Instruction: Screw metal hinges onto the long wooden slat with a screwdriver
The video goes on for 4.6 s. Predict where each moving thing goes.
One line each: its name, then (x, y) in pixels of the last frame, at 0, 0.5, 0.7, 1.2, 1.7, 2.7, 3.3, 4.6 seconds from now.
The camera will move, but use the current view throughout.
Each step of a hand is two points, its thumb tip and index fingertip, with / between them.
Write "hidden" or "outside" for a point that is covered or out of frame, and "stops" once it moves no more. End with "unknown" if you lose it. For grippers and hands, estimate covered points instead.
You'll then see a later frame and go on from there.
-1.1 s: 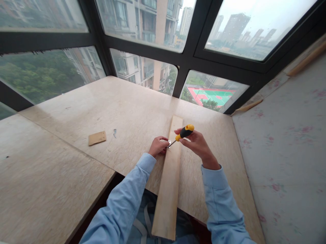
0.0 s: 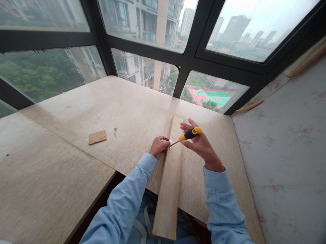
right hand: (181, 141)/(186, 121) (180, 137)/(184, 132) (179, 138)/(183, 128) (178, 136)/(186, 127) (178, 137)/(187, 129) (181, 137)/(189, 134) stops

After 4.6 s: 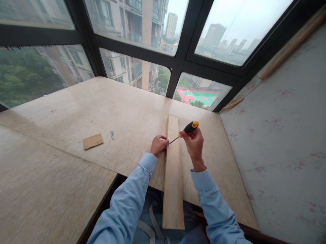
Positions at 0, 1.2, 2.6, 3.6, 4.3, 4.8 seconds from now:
yellow and black screwdriver: (185, 131) (186, 132) (173, 138) stops
right hand: (180, 132)/(186, 129) (182, 131)/(189, 122) (170, 141)/(172, 140) stops

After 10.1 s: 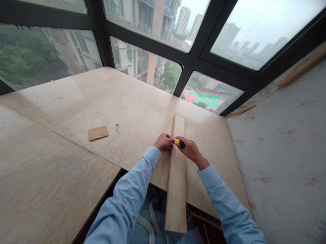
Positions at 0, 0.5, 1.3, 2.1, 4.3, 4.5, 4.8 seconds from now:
yellow and black screwdriver: (179, 143) (181, 142) (179, 143) (174, 125) (135, 130) stops
right hand: (178, 145)/(174, 138) (178, 144)/(176, 138) (178, 145)/(174, 137) (168, 127)/(169, 120) (131, 124)/(138, 120) (139, 122)/(146, 118) (183, 137)/(187, 133)

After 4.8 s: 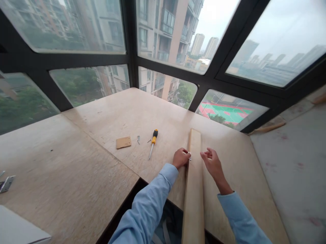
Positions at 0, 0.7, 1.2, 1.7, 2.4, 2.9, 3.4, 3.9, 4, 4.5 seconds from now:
long wooden slat: (195, 184) (216, 203) (215, 206) (214, 204) (209, 205) (218, 206) (199, 197) (127, 149) (116, 145) (102, 145)
small metal hinge: (190, 157) (182, 151) (161, 144) (127, 142) (131, 143) (134, 145) stops
left hand: (189, 155)/(188, 154) (185, 149)/(184, 148) (167, 146)/(162, 146) (128, 137)/(130, 140) (138, 141)/(139, 139) (177, 165)/(180, 164) (179, 155)/(178, 156) (130, 133)/(131, 134) (120, 132)/(121, 134) (103, 136)/(101, 141)
right hand: (200, 152)/(204, 149) (187, 175)/(202, 166) (185, 175)/(200, 167) (185, 176)/(199, 166) (185, 176)/(200, 166) (190, 178)/(204, 164) (176, 166)/(194, 154) (158, 168)/(169, 151) (168, 169)/(176, 156) (173, 176)/(172, 170)

